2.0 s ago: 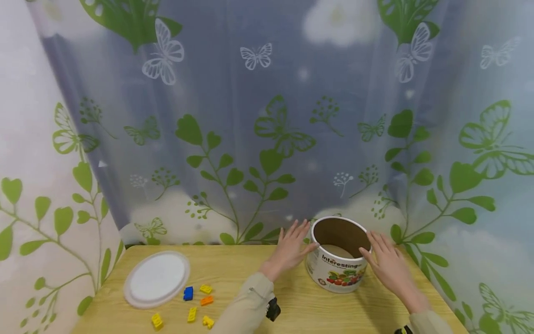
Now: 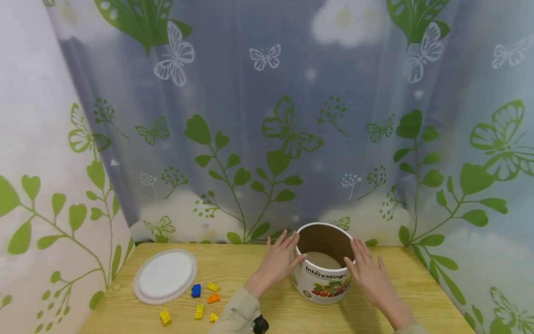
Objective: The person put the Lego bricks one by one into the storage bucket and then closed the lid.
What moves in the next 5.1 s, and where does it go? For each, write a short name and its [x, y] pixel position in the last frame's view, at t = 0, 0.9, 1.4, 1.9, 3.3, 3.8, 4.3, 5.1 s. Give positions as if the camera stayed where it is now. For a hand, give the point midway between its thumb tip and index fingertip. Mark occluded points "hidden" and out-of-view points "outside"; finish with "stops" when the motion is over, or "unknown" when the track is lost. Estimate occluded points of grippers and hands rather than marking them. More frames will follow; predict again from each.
white storage bucket: [323, 263] [306, 272] [304, 283] [306, 291] stops
left hand: [300, 241] [284, 251] [279, 264] unknown
right hand: [345, 245] [329, 252] [328, 262] stops

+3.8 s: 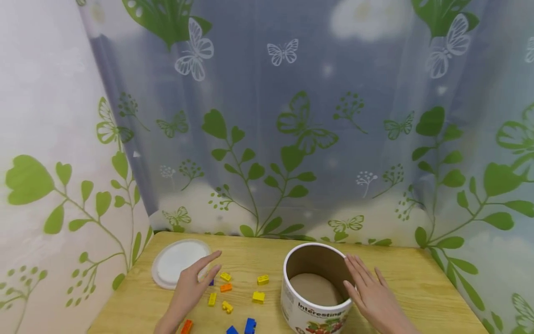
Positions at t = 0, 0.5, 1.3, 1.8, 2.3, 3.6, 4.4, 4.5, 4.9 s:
yellow Lego brick: [181, 302] [181, 302] [181, 301] [202, 281] [232, 267] [310, 253] [313, 299] hidden hidden
left hand: [224, 254] [195, 277] [192, 295] [211, 276] [240, 262] [313, 250] [319, 249] [317, 247] [310, 241]

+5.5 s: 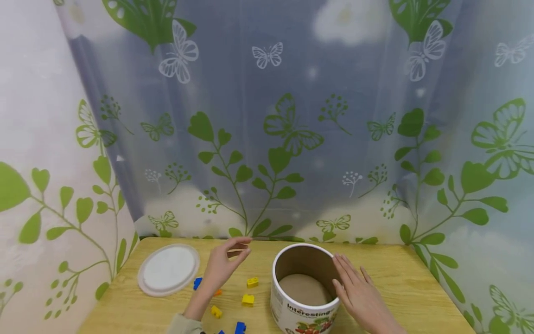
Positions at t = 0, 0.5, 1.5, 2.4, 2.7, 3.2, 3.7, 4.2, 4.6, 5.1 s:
orange Lego brick: [176, 331] [176, 331] outside [178, 322] [184, 307] [196, 287] [205, 273] [216, 260] [231, 254] [250, 246]
left hand: [252, 241] [206, 260] [192, 310] [188, 313] [192, 301] [204, 282] [212, 268] [223, 256] [236, 251] [255, 244]

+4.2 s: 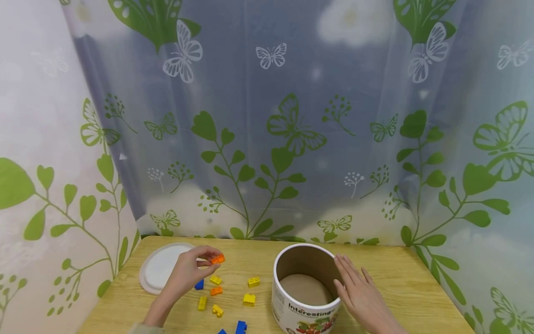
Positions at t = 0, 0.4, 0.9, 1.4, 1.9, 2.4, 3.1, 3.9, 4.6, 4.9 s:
orange Lego brick: [218, 259] [233, 253] [252, 246] [278, 247] [301, 252] [306, 254] [292, 277] stops
left hand: [225, 256] [238, 251] [257, 244] [280, 244] [301, 249] [308, 251] [306, 245] [273, 234] [235, 244] [223, 252]

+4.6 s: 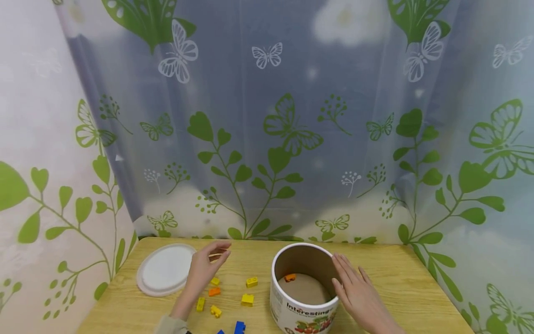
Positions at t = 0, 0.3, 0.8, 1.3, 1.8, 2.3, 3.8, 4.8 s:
blue Lego brick: [197, 283] [197, 283] [197, 283] [198, 280] [203, 279] [209, 268] [255, 255] [294, 252]
left hand: [233, 245] [221, 252] [207, 270] [206, 275] [210, 274] [215, 262] [260, 250] [297, 247]

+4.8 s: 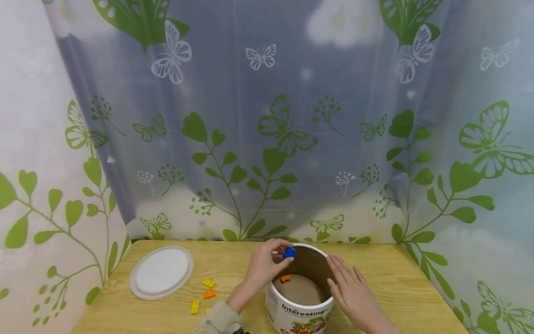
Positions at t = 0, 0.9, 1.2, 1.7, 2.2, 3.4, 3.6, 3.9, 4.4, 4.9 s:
blue Lego brick: [290, 252] [300, 256] [302, 262] [292, 291] stops
yellow Lego brick: [209, 283] [209, 283] [209, 283] [209, 283] [209, 283] [209, 283] [209, 283] [208, 283] [210, 280] [227, 264]
left hand: [292, 248] [303, 252] [303, 251] [296, 241] [268, 237] [215, 273] [215, 277] [217, 278] [219, 275] [235, 260]

